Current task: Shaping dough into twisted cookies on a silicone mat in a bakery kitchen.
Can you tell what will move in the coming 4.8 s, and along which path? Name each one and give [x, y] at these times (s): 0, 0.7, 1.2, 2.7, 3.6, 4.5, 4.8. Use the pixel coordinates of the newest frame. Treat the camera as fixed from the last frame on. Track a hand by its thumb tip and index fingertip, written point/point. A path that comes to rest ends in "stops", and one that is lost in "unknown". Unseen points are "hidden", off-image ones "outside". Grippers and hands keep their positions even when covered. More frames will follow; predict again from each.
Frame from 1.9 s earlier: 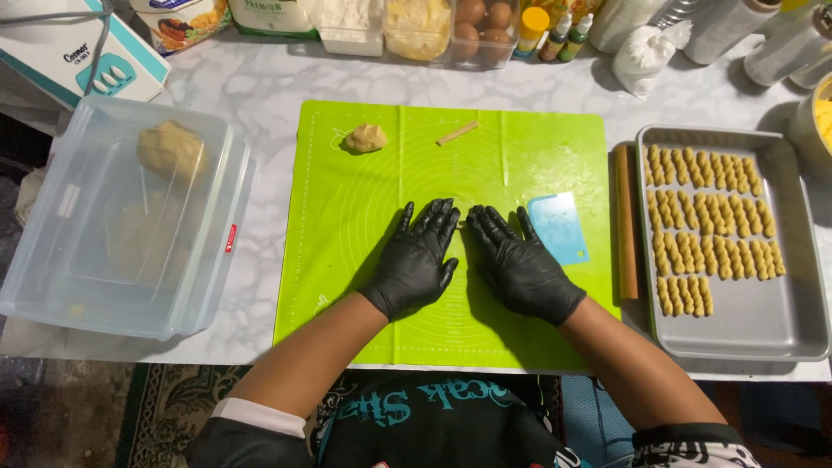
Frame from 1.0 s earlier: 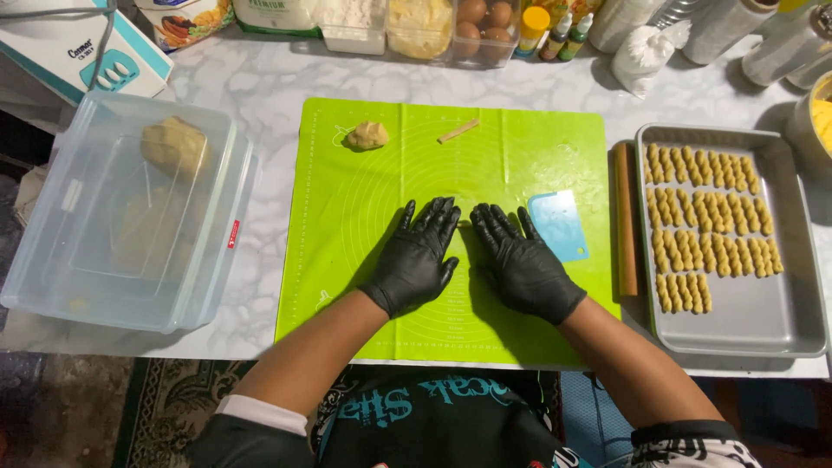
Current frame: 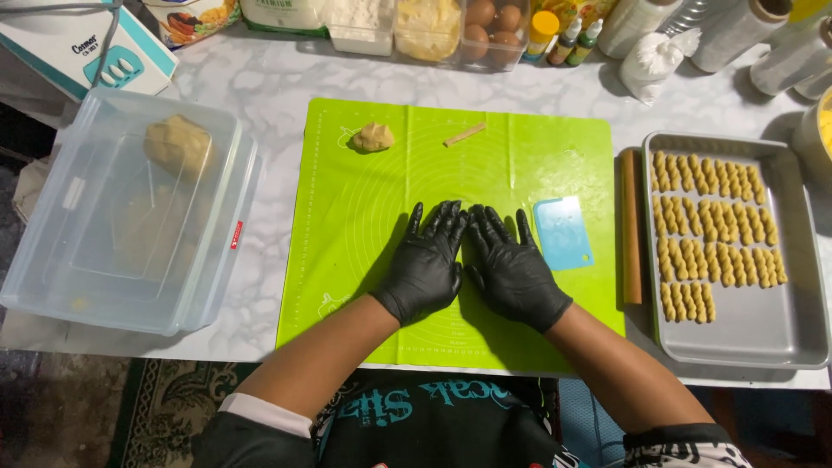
left hand: [461, 265]/[467, 214] [461, 296]/[465, 241] [463, 291]/[466, 237] [459, 281]/[462, 225] [424, 238]/[428, 208] [459, 269]/[466, 222] [458, 284]/[464, 234]
right hand: [466, 270]/[468, 221] [471, 298]/[472, 246] [472, 297]/[474, 245] [465, 284]/[482, 233] [511, 244]/[513, 214] [464, 273]/[468, 230] [460, 289]/[468, 242]

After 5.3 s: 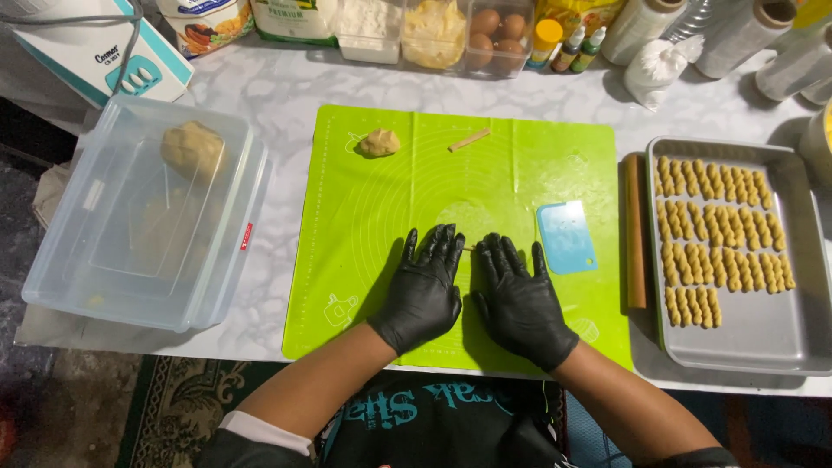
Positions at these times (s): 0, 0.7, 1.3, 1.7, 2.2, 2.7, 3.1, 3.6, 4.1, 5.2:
left hand: [455, 291]/[462, 236] [462, 262]/[462, 209] [438, 262]/[437, 205] [439, 274]/[432, 220] [428, 252]/[421, 199] [423, 237]/[431, 226] [425, 233]/[435, 220] [419, 251]/[436, 216] [418, 277]/[437, 230] [425, 288]/[439, 245]
right hand: [473, 296]/[479, 248] [477, 262]/[487, 217] [508, 264]/[520, 215] [497, 281]/[512, 232] [513, 257]/[531, 212] [516, 242]/[517, 240] [515, 269]/[516, 269] [512, 298]/[510, 273] [519, 287]/[517, 251] [516, 269]/[507, 233]

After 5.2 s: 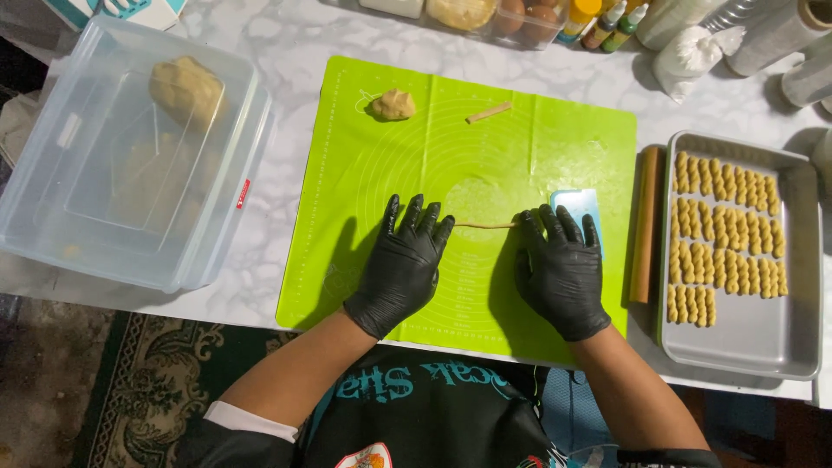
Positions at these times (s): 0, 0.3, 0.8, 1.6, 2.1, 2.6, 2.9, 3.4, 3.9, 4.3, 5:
long thin dough rope: [484, 227] [479, 227] [480, 221] [477, 217] [474, 216] [466, 205] [475, 196] [472, 193] [474, 191] [475, 193] [487, 201]
left hand: [430, 265]/[449, 221] [427, 247]/[441, 211] [426, 250]/[441, 212] [431, 225]/[433, 221] [430, 228]/[436, 222] [460, 199]/[459, 197] [464, 194]/[477, 178] [466, 192]/[478, 167] [466, 193]/[482, 170] [470, 191]/[491, 171] [491, 199]/[502, 186]
right hand: [526, 253]/[521, 215] [526, 266]/[519, 228] [525, 258]/[520, 222] [511, 207]/[507, 189] [509, 204]/[516, 201] [488, 202]/[489, 189] [486, 198]/[490, 175] [480, 195]/[484, 184] [479, 195]/[485, 183] [479, 193]/[487, 185] [509, 180]/[484, 186]

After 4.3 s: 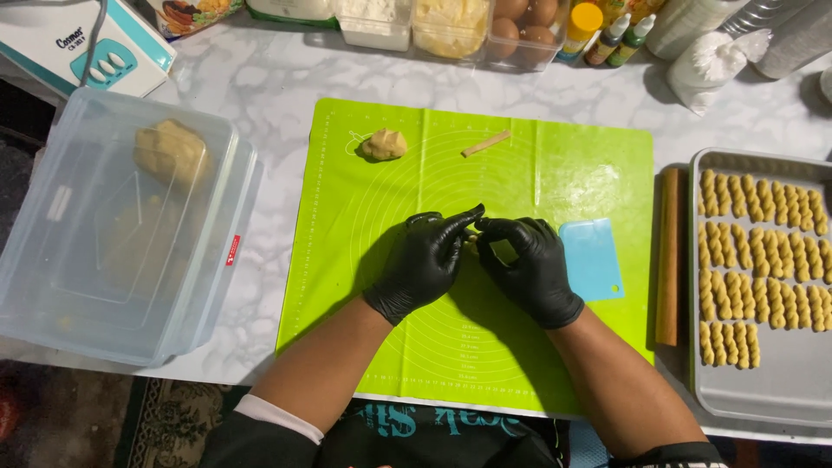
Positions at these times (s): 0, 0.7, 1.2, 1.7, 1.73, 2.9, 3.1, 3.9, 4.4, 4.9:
long thin dough rope: [472, 239] [485, 248] [486, 234] [487, 235] [487, 235] [491, 241] [492, 242] [488, 242] [490, 238] [481, 242]
left hand: [466, 237]/[487, 216] [488, 249]/[497, 238] [476, 235]/[487, 230] [474, 231]/[485, 229] [474, 231]/[485, 229] [467, 239]/[485, 236] [474, 246]/[485, 237] [480, 234]/[487, 226] [478, 236]/[480, 228] [469, 244]/[463, 247]
right hand: [477, 238]/[485, 231] [509, 223]/[483, 228] [500, 232]/[490, 235] [507, 232]/[494, 226] [509, 231]/[495, 226] [494, 247]/[498, 222] [499, 247]/[499, 222] [504, 240]/[499, 218] [491, 243]/[504, 217] [500, 248]/[494, 238]

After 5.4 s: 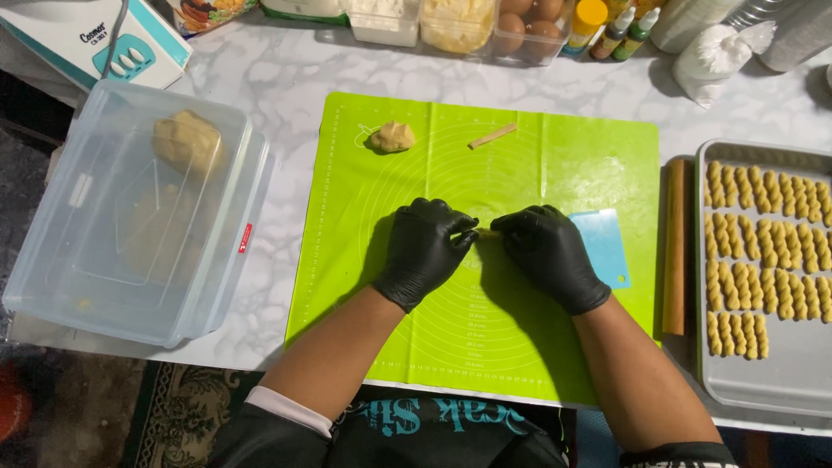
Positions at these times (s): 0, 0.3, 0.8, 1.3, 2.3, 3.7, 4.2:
left hand: [471, 232]/[467, 230] [462, 235]/[463, 236] [460, 234]/[458, 234] [462, 235]/[459, 233] [462, 231]/[460, 218] [454, 226]/[457, 214] [454, 227]/[460, 216]
right hand: [502, 238]/[500, 228] [508, 246]/[507, 231] [507, 250]/[510, 236] [507, 249]/[511, 233] [508, 248]/[510, 232] [520, 244]/[517, 230] [510, 241]/[507, 227]

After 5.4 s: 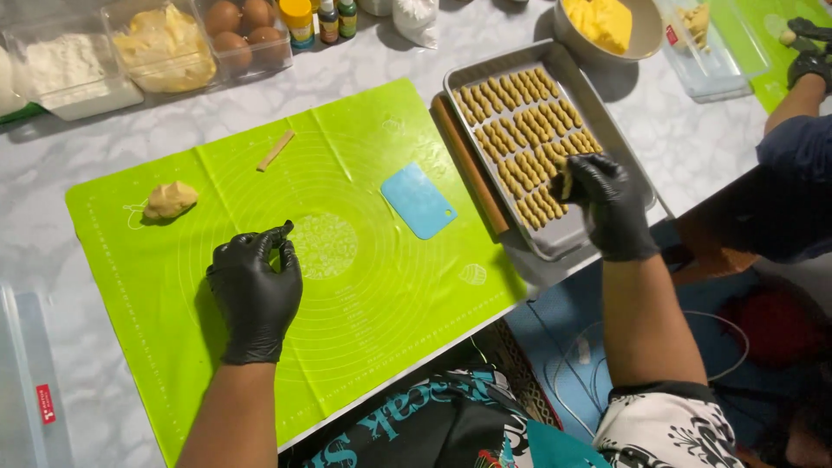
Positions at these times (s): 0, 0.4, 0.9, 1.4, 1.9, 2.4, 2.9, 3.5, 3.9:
short dough strip: [276, 149] [276, 149] [276, 149] [276, 149] [276, 149] [276, 149] [276, 149] [272, 152] [283, 190]
left hand: [281, 245]/[277, 236] [283, 247]/[278, 235] [283, 249]/[277, 236] [282, 249]/[277, 236] [284, 250]/[277, 235] [278, 244]/[279, 230] [279, 244]/[280, 235] [256, 253]/[268, 236] [269, 242]/[215, 195]
right hand: [564, 159]/[564, 163] [571, 189]/[573, 191] [582, 192]/[581, 187] [572, 204]/[569, 193] [561, 201]/[566, 193] [587, 170]/[589, 168] [394, 172]/[386, 162] [285, 144]/[281, 138] [296, 191]/[287, 181]

